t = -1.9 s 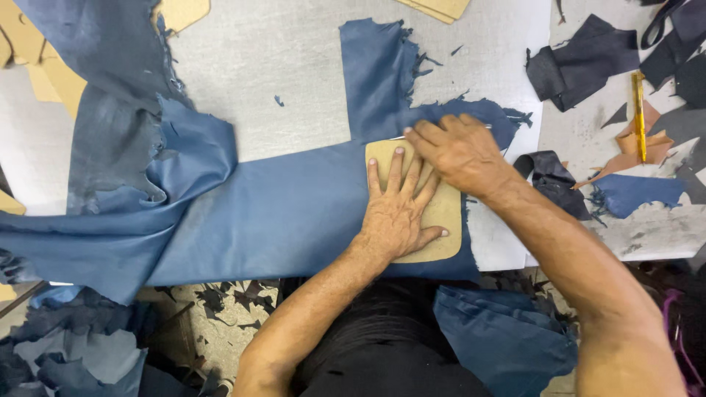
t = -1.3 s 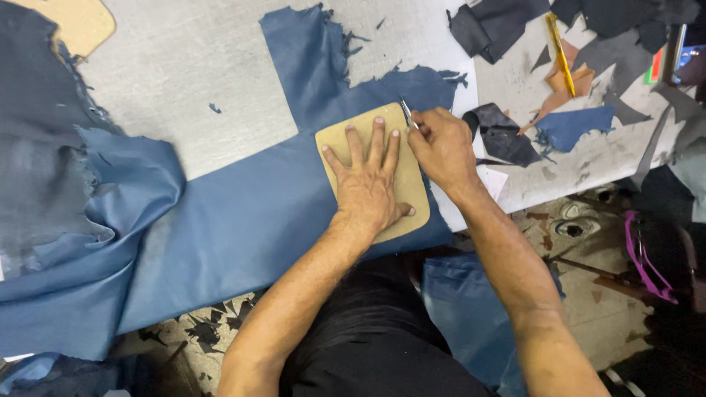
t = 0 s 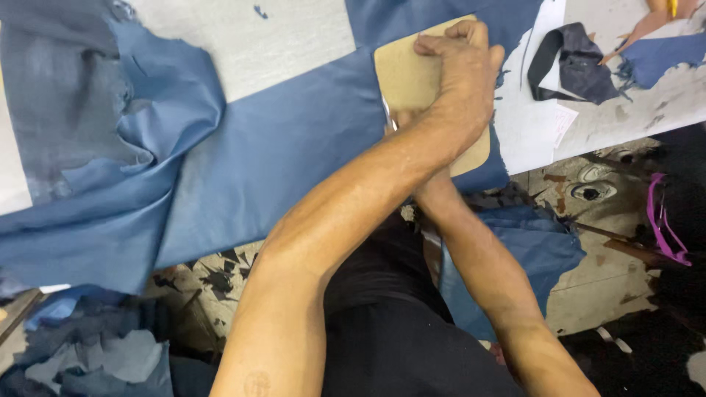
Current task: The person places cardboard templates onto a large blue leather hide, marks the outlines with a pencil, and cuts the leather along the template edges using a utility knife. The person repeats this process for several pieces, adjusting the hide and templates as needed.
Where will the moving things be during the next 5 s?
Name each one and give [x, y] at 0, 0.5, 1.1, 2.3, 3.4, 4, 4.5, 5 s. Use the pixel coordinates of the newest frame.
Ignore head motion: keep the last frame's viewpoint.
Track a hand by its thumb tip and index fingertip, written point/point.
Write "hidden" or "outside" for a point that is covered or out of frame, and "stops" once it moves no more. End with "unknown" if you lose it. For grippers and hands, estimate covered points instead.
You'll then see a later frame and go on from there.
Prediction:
metal utility knife: [390, 119] [428, 194] [463, 169] [474, 169] [517, 81] [447, 27] outside [423, 58]
wide rounded cardboard template: [430, 97] [430, 97] [430, 97] [454, 124] hidden hidden [481, 278] [481, 278]
large rounded blue leather panel: hidden hidden hidden hidden [383, 98] outside hidden hidden
left hand: [446, 100]/[460, 52] [420, 126]/[464, 64] [428, 131]/[469, 58] [403, 122]/[413, 72] [309, 23]/[314, 1] outside outside outside
right hand: [387, 138]/[393, 125] [436, 207]/[432, 193] [487, 180]/[470, 160] [478, 184]/[488, 173] [514, 60]/[518, 43] outside outside [391, 60]/[409, 47]

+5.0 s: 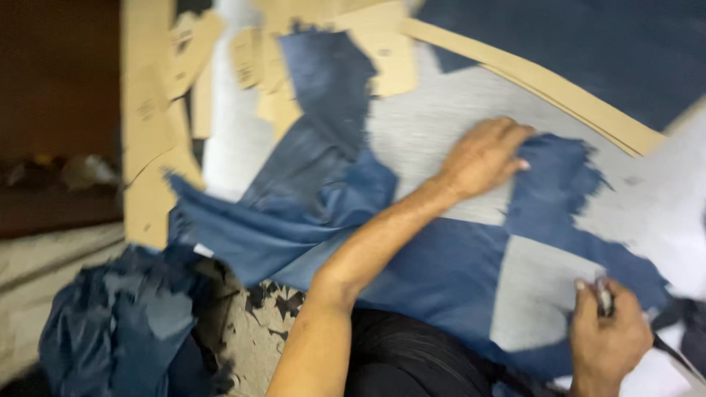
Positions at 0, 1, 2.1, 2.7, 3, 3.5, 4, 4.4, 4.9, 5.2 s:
metal utility knife: [603, 298] [407, 262] [415, 264] [404, 244] [494, 311] [655, 283] [599, 233] [560, 241] [629, 212] [689, 179]
small rectangular cardboard template: hidden hidden hidden [266, 82] [508, 184] [635, 213] [621, 211] [588, 216] [595, 210] [584, 215]
left hand: [518, 161]/[526, 125] [285, 127]/[244, 85] [181, 82]/[168, 75] [267, 106]/[270, 100] [472, 208]/[482, 192] [553, 242]/[556, 222] [552, 236]/[543, 233] [489, 205]/[496, 185] [585, 256]/[602, 198] [582, 247]/[588, 196]
right hand: [575, 282]/[593, 282] [406, 252]/[412, 255] [414, 246]/[423, 253] [413, 235]/[419, 238] [506, 279]/[511, 280] [657, 265]/[671, 247] [591, 243]/[607, 214] [564, 255]/[573, 225] [630, 215]/[640, 215] [690, 206]/[698, 181]

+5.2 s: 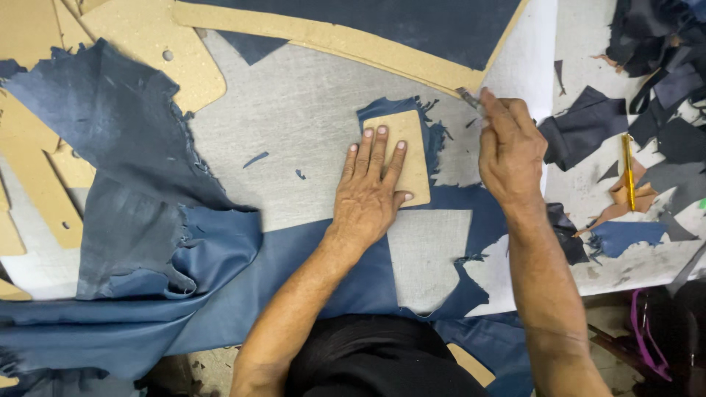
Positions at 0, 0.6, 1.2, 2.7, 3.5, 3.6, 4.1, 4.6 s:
metal utility knife: [471, 100] [427, 109] [417, 160] [396, 219] [466, 350] [499, 374] [487, 364] [504, 177]
small rectangular cardboard template: [397, 160] [397, 160] [397, 160] [397, 160] [453, 314] [487, 330] [483, 363] [483, 363]
small blue leather panel: hidden hidden hidden hidden [572, 268] [572, 268] [459, 198] [493, 180]
left hand: [413, 196]/[401, 144] [413, 199]/[401, 144] [405, 216]/[405, 147] [394, 183]/[417, 130] [476, 305]/[481, 288] [439, 215]/[437, 204] [387, 139]/[385, 131] [438, 139]/[430, 111]
right hand: [480, 128]/[478, 100] [446, 118]/[431, 105] [418, 182]/[421, 167] [425, 230]/[407, 214] [459, 328]/[462, 319] [498, 358]/[494, 349] [488, 353]/[491, 349] [499, 173]/[509, 162]

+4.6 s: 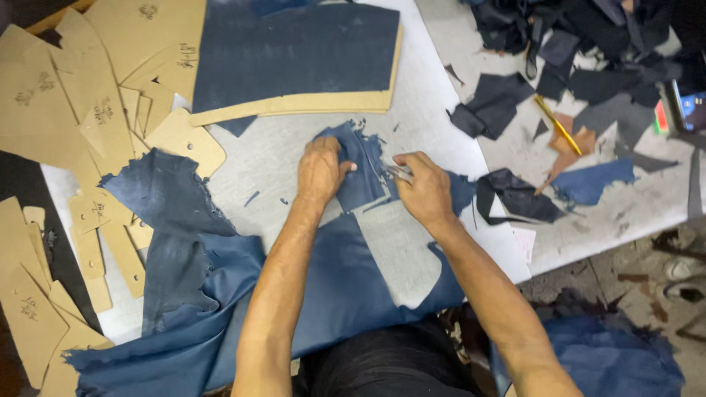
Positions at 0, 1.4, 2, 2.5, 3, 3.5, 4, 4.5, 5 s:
large blue leather hide: [237, 292] [237, 292] [237, 292] [237, 292] [237, 292] [211, 333] [214, 311] [211, 305] [195, 311]
metal utility knife: [399, 173] [433, 110] [479, 184] [466, 245] [425, 194] [344, 261] [453, 210] [452, 207] [438, 208]
ragged blue leather offcut: [458, 193] [419, 151] [454, 137] [429, 166] [444, 292] hidden hidden hidden hidden
left hand: [354, 167]/[337, 150] [338, 165]/[313, 132] [439, 214]/[435, 184] [389, 221]/[391, 213] outside/[485, 389] [162, 308]/[133, 291] [152, 294]/[119, 264] [159, 308]/[127, 291] [211, 346]/[172, 333]
right hand: [393, 171]/[396, 160] [426, 133]/[427, 130] [489, 201]/[486, 180] [495, 252]/[478, 240] [419, 198]/[415, 182] [337, 268]/[354, 256] [443, 211]/[452, 204] [447, 215]/[462, 212] [432, 205]/[446, 206]

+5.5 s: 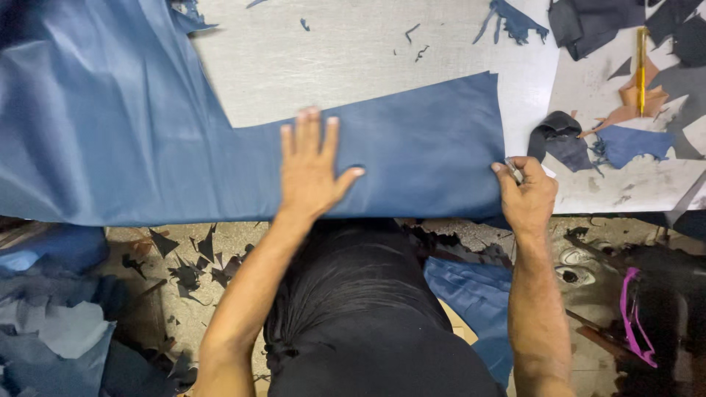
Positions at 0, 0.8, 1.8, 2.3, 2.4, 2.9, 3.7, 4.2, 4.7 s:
large blue leather hide: [188, 149] [176, 116] stops
metal utility knife: [515, 173] [388, 162] [272, 168] [276, 149] [279, 147] [278, 235] [437, 196] [455, 136] [450, 164]
long cardboard strip template: hidden hidden hidden hidden hidden [155, 122] [323, 170] [322, 121] [322, 157]
left hand: [363, 167]/[331, 116] [274, 155]/[251, 109] unknown
right hand: [499, 164]/[511, 165] [388, 159]/[386, 151] [268, 153]/[282, 160] [272, 140]/[287, 150] [273, 137]/[288, 147] [271, 229]/[287, 227] [434, 190]/[447, 167] [456, 140]/[473, 114] [446, 157]/[460, 135]

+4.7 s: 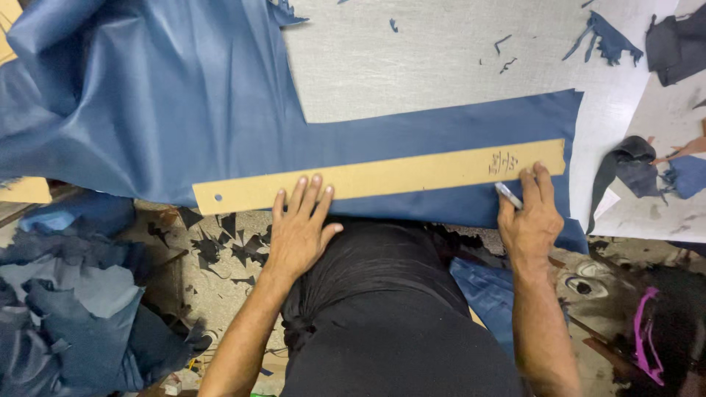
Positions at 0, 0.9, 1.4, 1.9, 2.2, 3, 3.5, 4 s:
metal utility knife: [509, 195] [538, 154] [562, 147] [568, 161] [436, 237] [540, 187] [544, 156] [564, 157]
long cardboard strip template: [381, 176] [365, 145] [407, 139] [400, 147] [261, 153] [376, 143] [359, 142] [380, 143]
left hand: [342, 226]/[328, 185] [225, 193]/[206, 180] [195, 197]/[180, 173] [213, 187]/[172, 171] [271, 162]/[211, 138] [347, 201]/[319, 160] [291, 180]/[266, 152] [242, 181]/[226, 167]
right hand: [505, 187]/[524, 169] [539, 154]/[552, 134] [558, 152]/[565, 139] [565, 156]/[573, 145] [441, 228]/[445, 211] [537, 172]/[554, 153] [549, 155]/[561, 135] [569, 144]/[582, 134]

